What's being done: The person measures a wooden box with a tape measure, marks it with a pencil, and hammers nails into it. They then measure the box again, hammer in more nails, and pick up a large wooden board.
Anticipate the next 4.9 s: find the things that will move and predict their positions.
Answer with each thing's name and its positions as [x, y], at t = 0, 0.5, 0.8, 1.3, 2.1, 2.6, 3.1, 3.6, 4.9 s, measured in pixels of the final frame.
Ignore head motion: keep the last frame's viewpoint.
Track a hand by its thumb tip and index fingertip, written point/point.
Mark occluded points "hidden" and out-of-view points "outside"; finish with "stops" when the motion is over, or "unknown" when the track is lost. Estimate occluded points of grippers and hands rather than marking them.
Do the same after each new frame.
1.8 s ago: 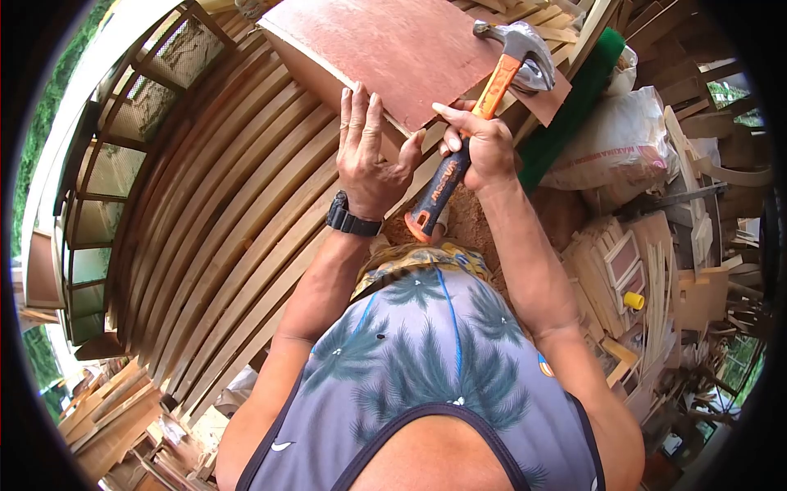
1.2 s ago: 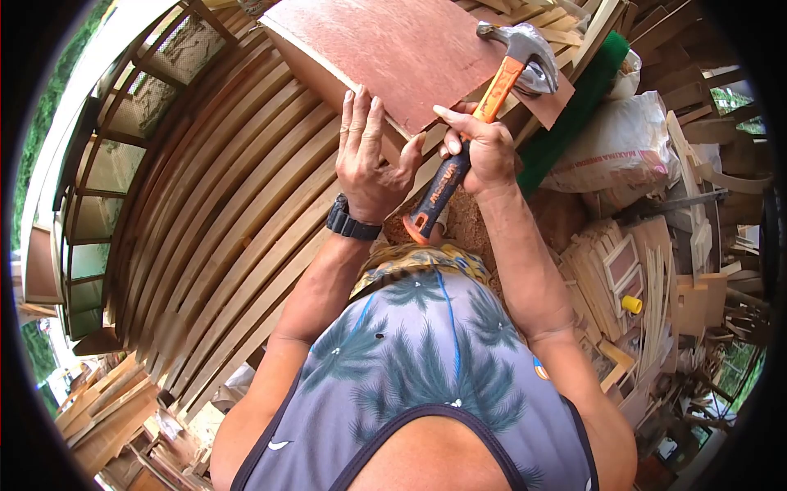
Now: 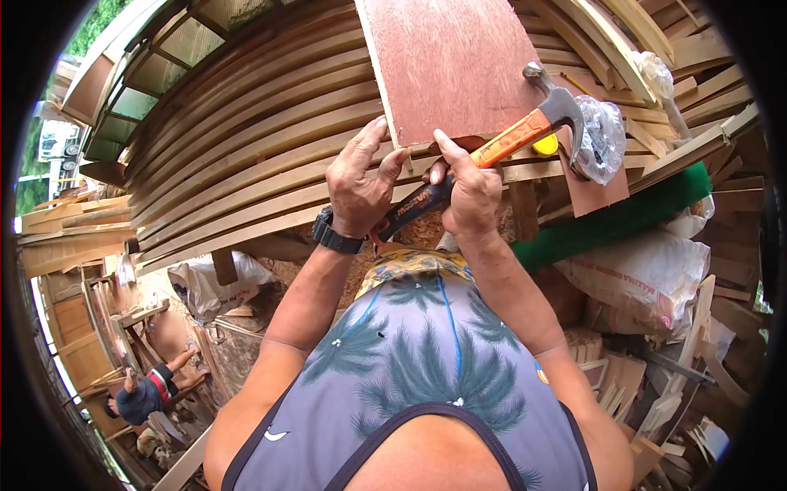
reddish plywood box: [449, 64] [448, 64] [445, 60] [437, 56] [438, 62] [423, 56] [421, 51] [424, 52] [429, 52]
claw hammer with orange and black handle: [492, 152] [491, 154] [490, 155] [485, 156] [490, 157] [494, 158] [498, 179] [449, 214] hidden
left hand: [406, 153]/[385, 122] [405, 152]/[401, 124] [403, 152]/[397, 125] [401, 152]/[397, 126] [397, 159]/[387, 114] [387, 135]/[402, 114] [391, 125]/[401, 115] [393, 130]/[400, 116] [409, 158]/[405, 115]
right hand: [440, 140]/[438, 146] [442, 140]/[444, 151] [448, 139]/[440, 136] [445, 142]/[439, 141] [453, 141]/[440, 138] [457, 147]/[446, 140] [472, 155]/[462, 166] [404, 211]/[414, 207] unknown

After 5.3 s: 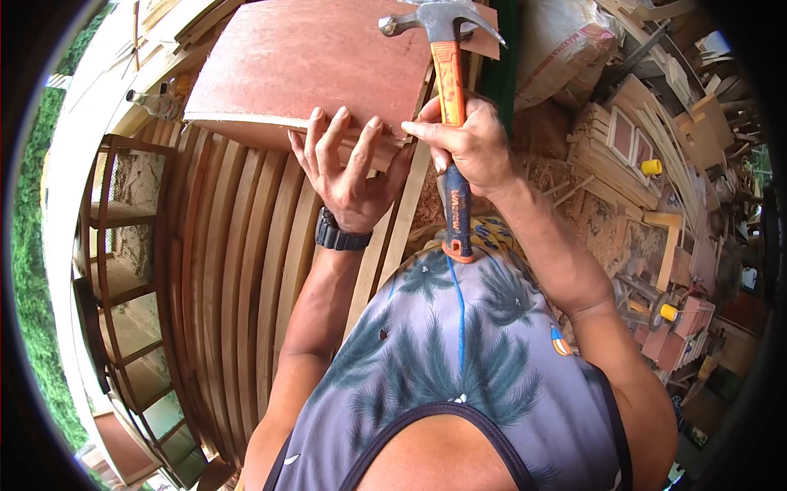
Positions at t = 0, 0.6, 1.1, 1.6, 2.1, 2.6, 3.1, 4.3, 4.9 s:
reddish plywood box: [320, 70] [308, 72] [307, 71] [307, 69] [307, 68] [308, 70] [306, 69] [309, 79] [314, 97]
claw hammer with orange and black handle: [451, 107] [500, 162] [492, 177] [518, 157] [495, 178] [510, 160] [496, 178] [500, 17] [407, 13]
right hand: [412, 127]/[421, 127] [517, 188]/[480, 109] [510, 199]/[469, 132] [520, 192]/[486, 114] [509, 184]/[473, 118] [521, 186]/[480, 115] [506, 186]/[462, 122] [489, 21]/outside [414, 8]/[393, 3]

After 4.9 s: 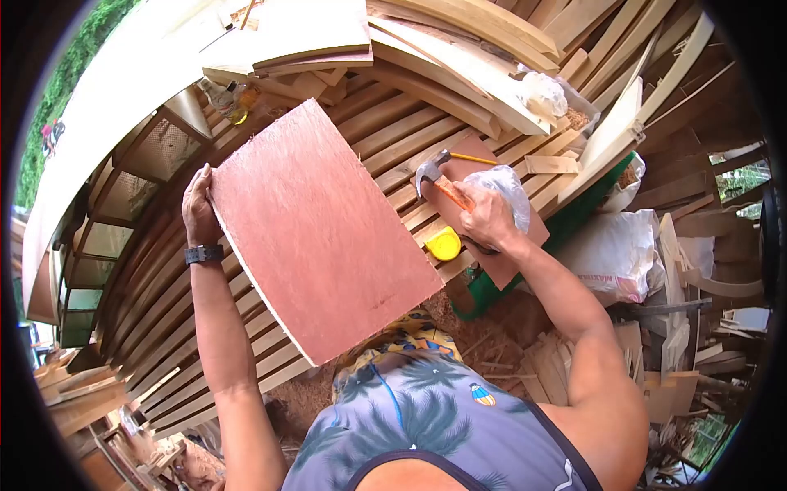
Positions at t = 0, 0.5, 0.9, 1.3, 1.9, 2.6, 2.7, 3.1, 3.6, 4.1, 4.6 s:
reddish plywood box: [320, 231] [317, 239] [329, 226] [332, 219] [257, 278] [263, 254] [265, 260] [248, 304] [263, 300] stops
claw hammer with orange and black handle: [461, 203] [457, 219] stops
yellow tape measure: [444, 244] [444, 244] [444, 244] [444, 244] [444, 244] [444, 244] [444, 244] [444, 244] [444, 244] [440, 292] [434, 374]
yellow pencil: [473, 158] [458, 157] [454, 135] [502, 320] hidden hidden hidden hidden [465, 227] hidden hidden
left hand: [202, 173]/[217, 167] [214, 170]/[224, 172] [213, 173]/[225, 178] [203, 184]/[217, 193] [215, 402]/[228, 396] [342, 374]/[341, 357] [349, 362]/[346, 347] [351, 376]/[344, 358] [361, 391]/[348, 367] [415, 356]/[413, 338] [419, 376]/[416, 376]
right hand: [466, 208]/[457, 185] [473, 178]/[466, 164] [459, 138]/[456, 134] [456, 282]/[445, 287] [323, 196]/[307, 205] [214, 180]/[211, 184] [210, 196]/[207, 201] [293, 275]/[271, 254] [473, 248]/[463, 225] [447, 315]/[428, 289] [443, 389]/[418, 366]

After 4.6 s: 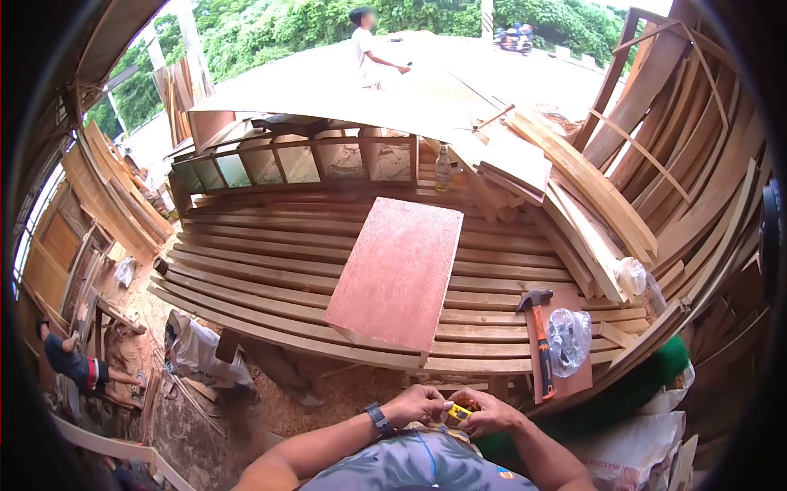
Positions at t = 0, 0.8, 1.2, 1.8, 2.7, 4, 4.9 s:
yellow tape measure: [457, 416] [504, 397] [485, 375] [472, 363] stops
yellow pencil: hidden [502, 399] [483, 378] [473, 362] stops
left hand: [452, 402]/[445, 408] [369, 365]/[377, 360] [441, 367]/[427, 331] [439, 353]/[437, 335] [441, 355]/[440, 340] [434, 369]/[422, 343] [427, 342]/[434, 311]
right hand: [461, 424]/[452, 402] [493, 396]/[496, 393] [476, 377]/[479, 373] [464, 364]/[469, 359] stops

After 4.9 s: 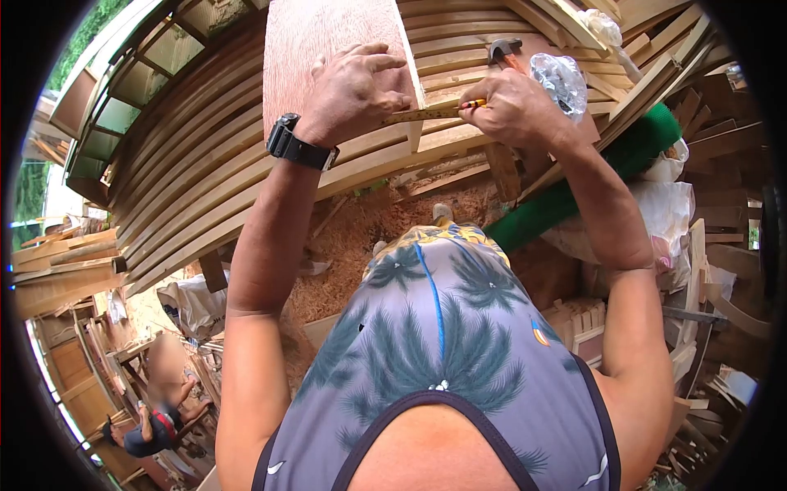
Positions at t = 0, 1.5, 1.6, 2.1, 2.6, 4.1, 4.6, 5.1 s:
claw hammer with orange and black handle: [513, 64] [513, 64] [513, 64] [513, 64] [513, 64] [513, 64] [513, 64] [529, 85]
yellow pencil: [473, 104] [491, 82] [479, 87] [471, 99] [515, 77] [566, 82] [566, 92] [563, 95]
left hand: [410, 101]/[399, 63] [409, 115]/[392, 66] [409, 115]/[394, 67] [408, 115]/[394, 65] [403, 116]/[396, 66] [565, 79]/[560, 79] [555, 61]/[546, 67] [554, 109]/[558, 107]
right hand: [468, 108]/[467, 100] [487, 38]/[480, 81] [467, 49]/[459, 85] [442, 69]/[440, 83] [497, 49]/[494, 59] [581, 105]/[572, 80] [578, 114]/[576, 107] [547, 122]/[554, 116]

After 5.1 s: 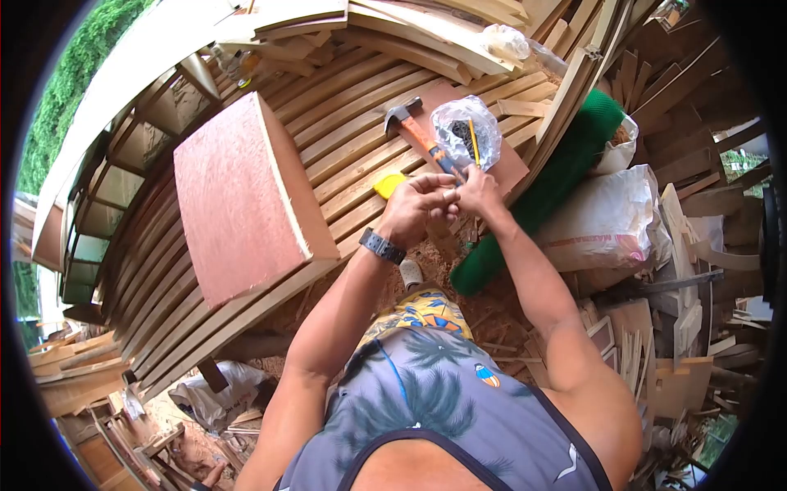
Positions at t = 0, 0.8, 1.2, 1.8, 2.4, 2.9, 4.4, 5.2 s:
reddish plywood box: [246, 199] [241, 181] [243, 180] [245, 180] [247, 181] [247, 180] [249, 178] [252, 175]
claw hammer with orange and black handle: [433, 150] [376, 275] [371, 320] [364, 323] [358, 319] [355, 322] [348, 326] [340, 327]
left hand: [447, 190]/[453, 182] [289, 253]/[292, 242] [296, 251]/[300, 239] [299, 246]/[301, 239] [296, 245]/[299, 241] [298, 251]/[303, 246] [299, 251]/[303, 243] [300, 257]/[300, 255]
right hand: [459, 184]/[468, 172] [368, 322]/[377, 313] [368, 367]/[380, 351] [366, 362]/[371, 330] [363, 353]/[360, 314] [370, 353]/[353, 304] [367, 354]/[346, 304] [367, 359]/[345, 313]

